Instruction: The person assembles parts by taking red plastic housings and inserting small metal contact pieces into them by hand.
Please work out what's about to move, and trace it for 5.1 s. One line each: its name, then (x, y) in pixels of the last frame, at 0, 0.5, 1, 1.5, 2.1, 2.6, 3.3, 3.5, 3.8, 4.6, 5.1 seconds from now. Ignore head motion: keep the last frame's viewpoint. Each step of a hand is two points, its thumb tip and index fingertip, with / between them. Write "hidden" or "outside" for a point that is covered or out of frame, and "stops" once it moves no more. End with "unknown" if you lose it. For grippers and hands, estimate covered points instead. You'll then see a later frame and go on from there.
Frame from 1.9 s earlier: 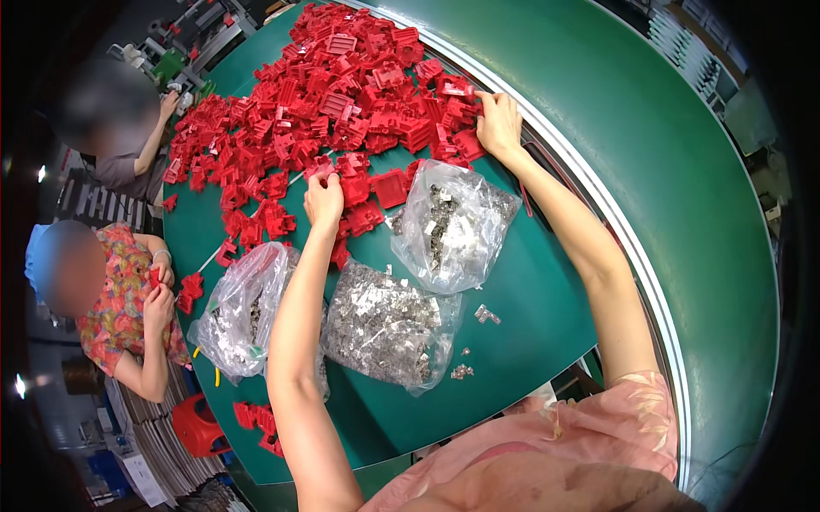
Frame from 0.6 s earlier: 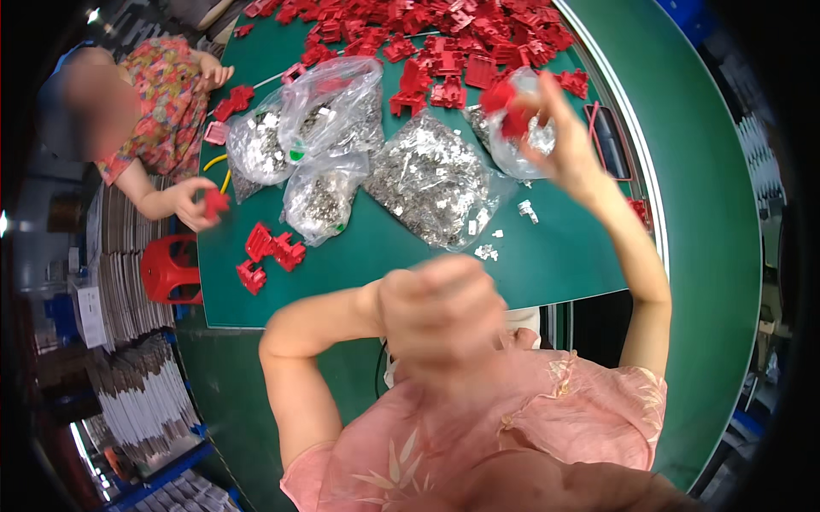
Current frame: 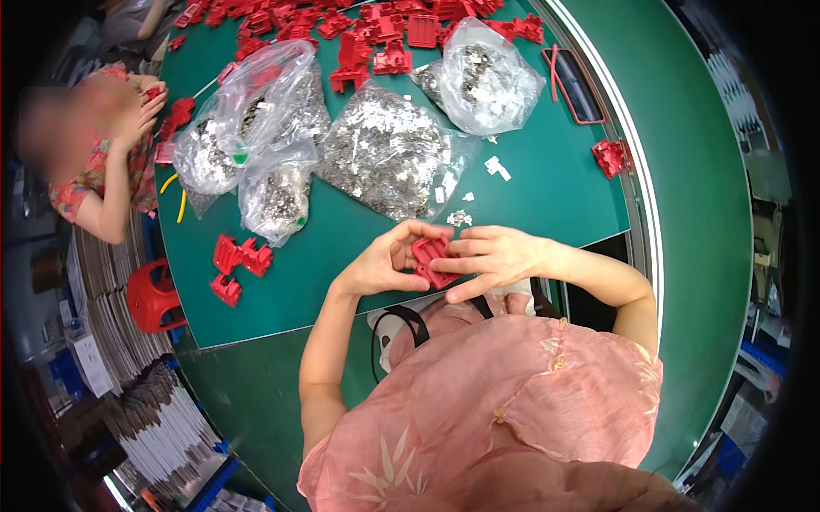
red plastic housing: (434, 260) (437, 250) (445, 240) (438, 240) (449, 241) (447, 244) (446, 245) (447, 246) (448, 249) stops
small metal contact: hidden (467, 197) (477, 203) (435, 244) hidden hidden hidden hidden hidden hidden hidden
small metal contact: hidden hidden hidden hidden (506, 174) (503, 169) (457, 227) (455, 225) (452, 224) hidden hidden
left hand: (430, 290)/(440, 219) (452, 271)/(425, 231) (454, 265)/(428, 233) (453, 267)/(430, 237) (449, 268)/(430, 243) (455, 266)/(429, 238) (458, 267)/(432, 240) (458, 267)/(434, 242) (456, 269)/(435, 244) (455, 277)/(432, 247) (455, 276)/(432, 247)
right hand: (469, 276)/(438, 292) (476, 202)/(476, 189) (481, 210)/(478, 205) (447, 258)/(442, 237) (446, 285)/(427, 261) (507, 172)/(511, 164) (466, 236)/(467, 227) (465, 234)/(463, 222) (459, 234)/(456, 219) (504, 132)/(500, 122) (509, 144)/(510, 139)

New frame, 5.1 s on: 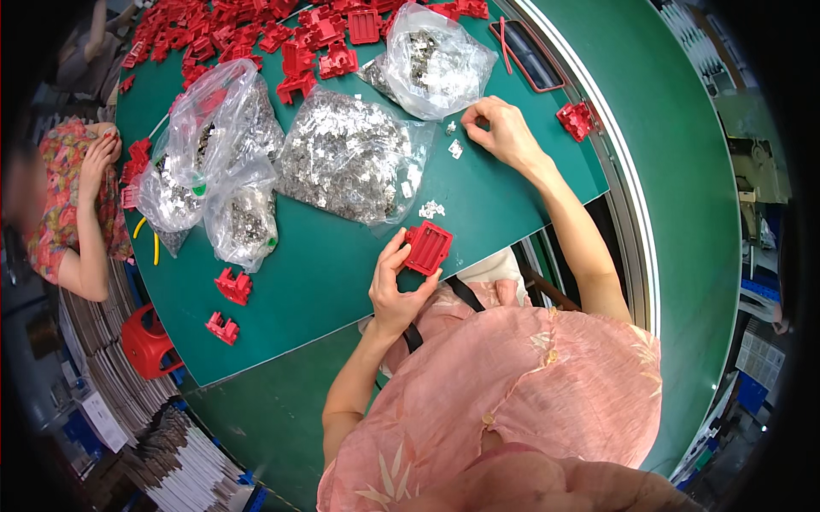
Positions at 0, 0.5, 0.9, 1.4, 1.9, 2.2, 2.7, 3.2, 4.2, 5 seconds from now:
red plastic housing: (427, 247) (428, 247) (431, 247) (419, 241) (422, 243) (413, 247) (265, 293) stops
red plastic housing: (337, 61) (337, 61) (337, 61) (337, 61) (337, 61) (337, 61) (337, 61) (344, 67) (406, 195) (404, 247)
small metal contact: hidden hidden (392, 172) (437, 226) (433, 217) hidden hidden hidden hidden hidden
left hand: (438, 269)/(408, 244) (438, 269)/(409, 243) (438, 269)/(410, 244) (434, 260)/(400, 241) (436, 259)/(408, 244) (426, 265)/(395, 246) (277, 305)/(247, 299) (322, 275)/(292, 261) (374, 213)/(353, 167) (424, 269)/(385, 220)
right hand: (470, 125)/(471, 119) (409, 183)/(403, 174) (400, 175)/(398, 169) (446, 237)/(434, 217) (444, 231)/(429, 209) (435, 241)/(422, 221) (368, 50)/(363, 41) (354, 60)/(357, 55) (399, 169)/(383, 170) (455, 197)/(452, 191)

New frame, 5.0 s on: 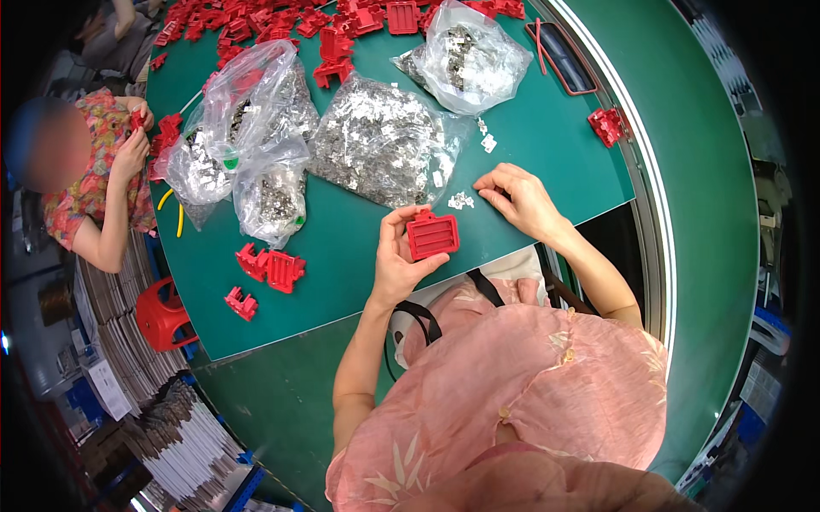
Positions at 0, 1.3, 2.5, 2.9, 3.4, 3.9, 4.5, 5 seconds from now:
red plastic housing: (432, 236) (434, 235) (446, 229) (452, 227) (447, 232) stops
small metal contact: (477, 189) (497, 258) (439, 243) hidden hidden hidden hidden hidden
small metal contact: hidden hidden hidden hidden (497, 141) (485, 173) (450, 212) hidden
left hand: (449, 259)/(415, 208) (442, 248)/(417, 210) (459, 241)/(433, 214) (453, 241)/(431, 214) (457, 244)/(432, 213) (456, 243)/(431, 214) (461, 241)/(436, 212) (455, 248)/(435, 216)
right hand: (485, 191)/(482, 185) (510, 272)/(503, 254) (450, 250)/(442, 236) (450, 275)/(422, 245) (503, 149)/(503, 141) (490, 178)/(492, 173) (458, 215)/(452, 200) (434, 176)/(431, 168)

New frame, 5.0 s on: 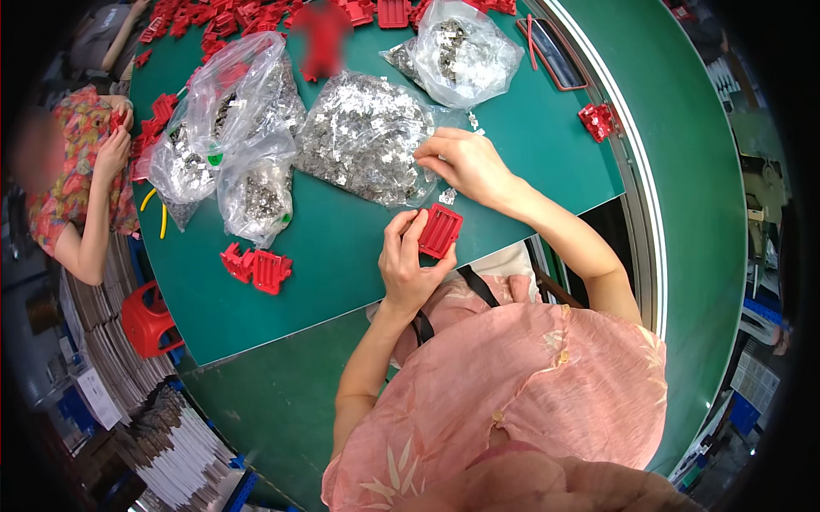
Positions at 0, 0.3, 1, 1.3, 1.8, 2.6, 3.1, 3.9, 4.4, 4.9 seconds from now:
red plastic housing: (439, 230) (440, 230) (439, 228) (440, 228) (435, 236) (285, 273) stops
red plastic housing: hidden hidden hidden hidden outside outside (464, 191) (425, 241) (440, 226) (436, 221)
small metal contact: hidden (409, 163) (458, 214) (453, 215) hidden hidden hidden hidden hidden hidden
small metal contact: hidden hidden hidden hidden hidden hidden hidden (443, 198) (466, 171) (451, 221)
left hand: (446, 244)/(425, 211) (446, 243)/(426, 211) (449, 239)/(422, 208) (450, 239)/(424, 208) (442, 246)/(425, 219) (319, 272)/(282, 262) (486, 231)/(429, 178) (439, 257)/(405, 224) (451, 245)/(422, 212) (455, 238)/(423, 212)
right hand: (423, 171)/(421, 162) (414, 166)/(417, 162) (465, 222)/(459, 213) (460, 222)/(459, 212) (449, 233)/(436, 217) outside (494, 183)/(458, 177) (453, 202)/(451, 190) (470, 172)/(469, 164) (460, 221)/(446, 216)

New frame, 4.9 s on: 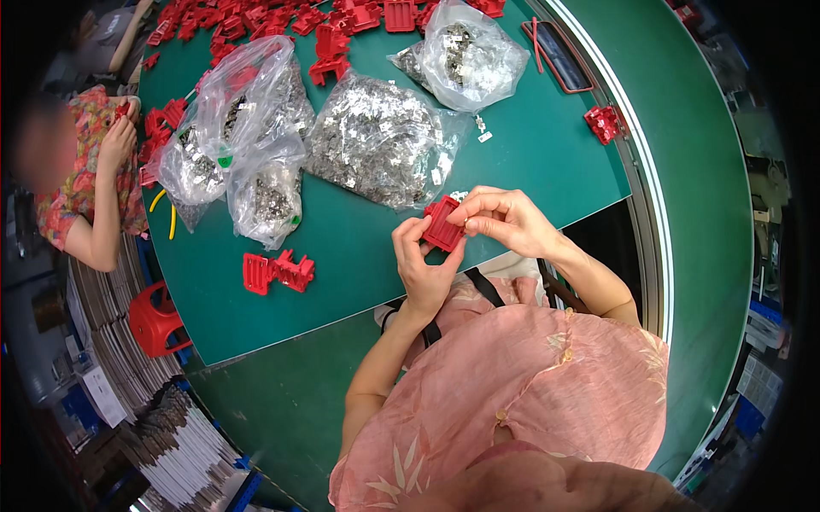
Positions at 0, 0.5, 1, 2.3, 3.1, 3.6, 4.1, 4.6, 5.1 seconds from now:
small metal contact: (459, 224) (445, 232) (436, 245) hidden hidden hidden hidden hidden hidden
small metal contact: hidden hidden hidden (424, 174) (491, 177) (482, 208) (463, 211) hidden hidden
small metal contact: hidden hidden hidden (483, 137) (483, 137) (483, 137) (483, 137) (483, 151) (482, 166)
right hand: (467, 224)/(453, 219) (457, 238)/(454, 229) (444, 247)/(450, 243) (426, 177)/(430, 169) (497, 181)/(492, 161) (488, 211)/(484, 201) (471, 225)/(464, 201) (474, 172)/(468, 153) (485, 171)/(487, 166)

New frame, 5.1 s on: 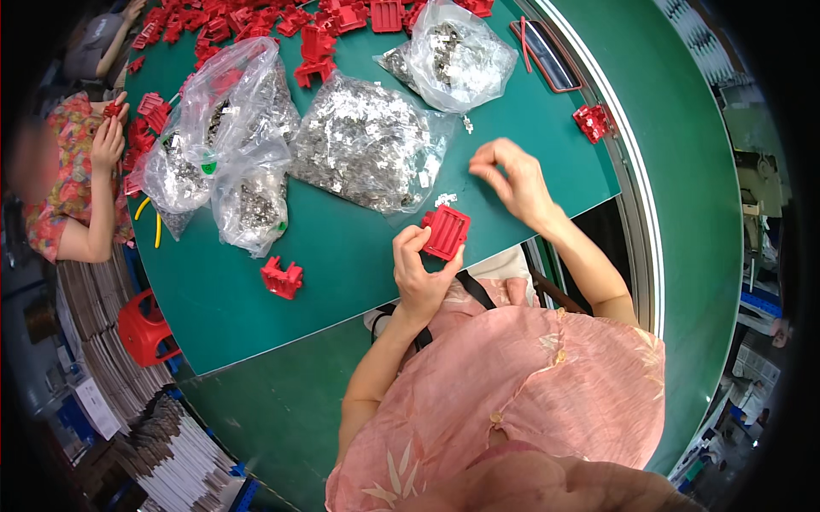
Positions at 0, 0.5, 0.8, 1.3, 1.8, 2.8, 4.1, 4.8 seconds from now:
red plastic housing: (445, 232) (444, 233) (445, 235) (435, 242) (304, 276) (251, 283) stops
red plastic housing: (386, 15) (386, 15) (386, 15) (386, 15) (384, 16) (422, 243) (434, 232) (439, 230)
small metal contact: (471, 168) (446, 213) (451, 212) hidden hidden hidden hidden hidden
small metal contact: hidden hidden hidden hidden hidden (459, 184) (452, 214) hidden
left hand: (456, 247)/(429, 229) (458, 245)/(430, 228) (459, 246)/(432, 228) (444, 255)/(417, 237) (319, 282)/(286, 278) (435, 255)/(405, 227) (450, 244)/(419, 220) (451, 244)/(424, 219)
right hand: (474, 172)/(476, 167) (456, 218)/(452, 206) (459, 218)/(455, 203) (437, 225)/(434, 217) (389, 9)/(387, 3) (464, 191)/(461, 187) (455, 223)/(451, 208) (450, 229)/(444, 207)

